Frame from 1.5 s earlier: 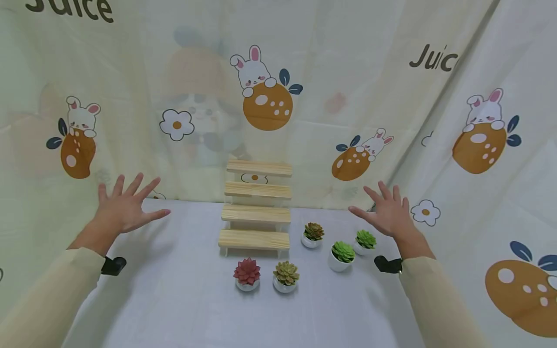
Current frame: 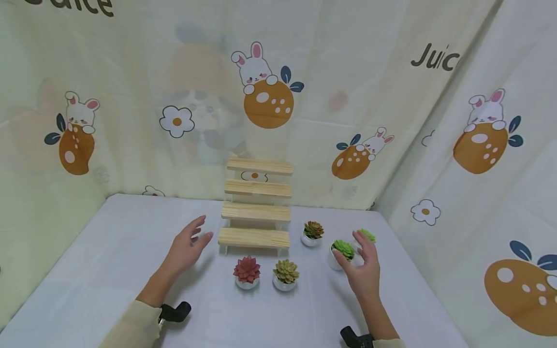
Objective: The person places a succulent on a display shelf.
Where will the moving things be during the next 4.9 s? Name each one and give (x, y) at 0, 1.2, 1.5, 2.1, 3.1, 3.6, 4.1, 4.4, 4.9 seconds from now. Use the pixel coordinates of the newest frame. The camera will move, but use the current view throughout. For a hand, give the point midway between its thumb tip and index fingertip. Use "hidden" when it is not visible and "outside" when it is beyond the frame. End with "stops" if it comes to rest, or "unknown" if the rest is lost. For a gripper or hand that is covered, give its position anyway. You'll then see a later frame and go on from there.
green succulent in tall white pot: (341, 254) (342, 254) (341, 254) (340, 254) (324, 237) (310, 226) (294, 211) (287, 203) (274, 191)
left hand: (220, 222) (235, 230) stops
right hand: (351, 239) (350, 246) (349, 248) (347, 248) (331, 233) (316, 223) (301, 208) (295, 201) (284, 188)

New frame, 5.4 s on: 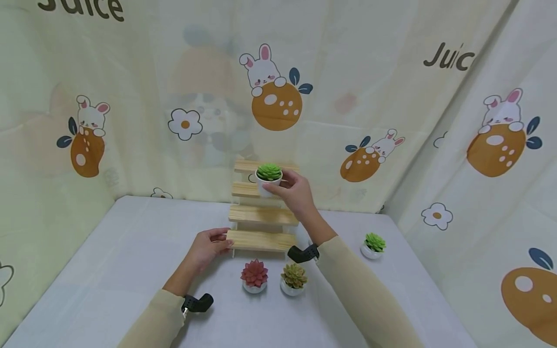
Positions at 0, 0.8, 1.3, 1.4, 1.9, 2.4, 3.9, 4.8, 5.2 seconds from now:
green succulent in tall white pot: (269, 179) (256, 162) (255, 153) stops
right hand: (278, 177) (266, 160) (264, 152) (264, 152) (263, 152) (263, 152) (292, 188) (310, 249) (308, 266)

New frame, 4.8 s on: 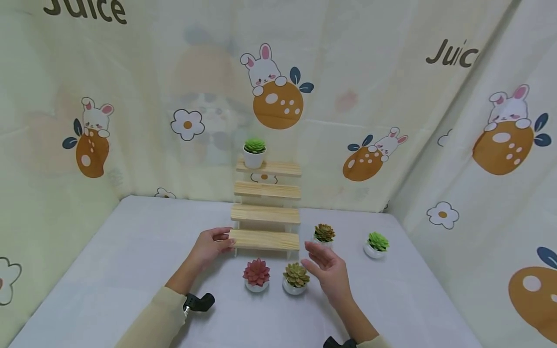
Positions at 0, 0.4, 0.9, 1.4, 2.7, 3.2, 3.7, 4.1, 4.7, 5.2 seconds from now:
olive-yellow succulent in round white pot: (296, 278) (296, 278) (295, 279) (295, 278) (294, 250) (293, 228) (291, 204) (290, 191) (289, 170) (285, 159)
right hand: (312, 248) (310, 265) (303, 271) (302, 275) (302, 248) (301, 227) (299, 205) (298, 191) (297, 170) (294, 159)

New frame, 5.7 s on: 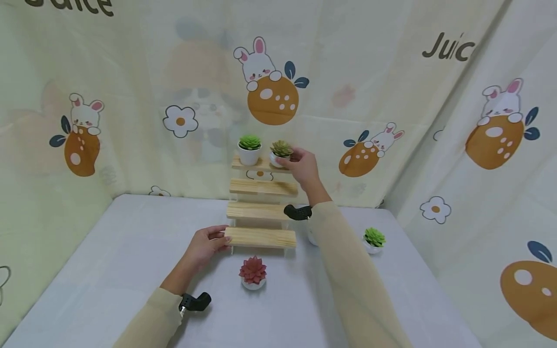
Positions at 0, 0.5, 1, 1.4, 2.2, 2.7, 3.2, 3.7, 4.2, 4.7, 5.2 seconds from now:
right hand: (289, 153) (288, 154) (291, 155) (295, 160) (317, 189) (329, 210) (345, 230) (368, 240) (388, 242) (387, 239) (381, 237)

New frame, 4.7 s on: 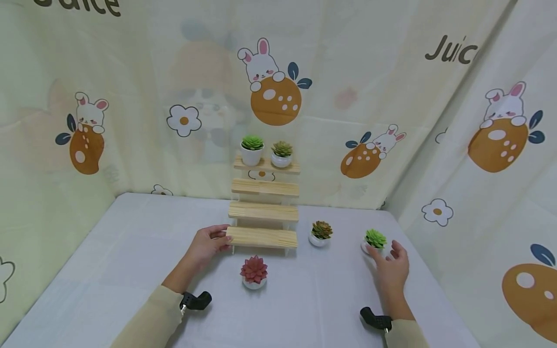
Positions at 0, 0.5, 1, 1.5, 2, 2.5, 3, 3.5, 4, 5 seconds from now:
bright green succulent in low round white pot: (374, 242) (375, 241) (374, 242) (375, 242) (371, 237) (361, 226) (349, 215) (335, 205) (320, 198) (288, 180)
right hand: (388, 240) (382, 238) (380, 241) (378, 241) (373, 237) (363, 224) (352, 213) (340, 203) (324, 198) (293, 181)

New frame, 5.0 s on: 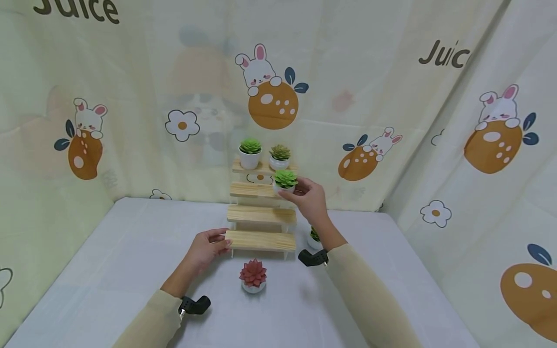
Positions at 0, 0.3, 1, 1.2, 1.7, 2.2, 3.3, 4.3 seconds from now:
bright green succulent in low round white pot: (285, 183) (276, 180) (256, 180) (251, 180) stops
right hand: (291, 184) (283, 182) (264, 182) (261, 183) (258, 181) (259, 182) (287, 188) (322, 216)

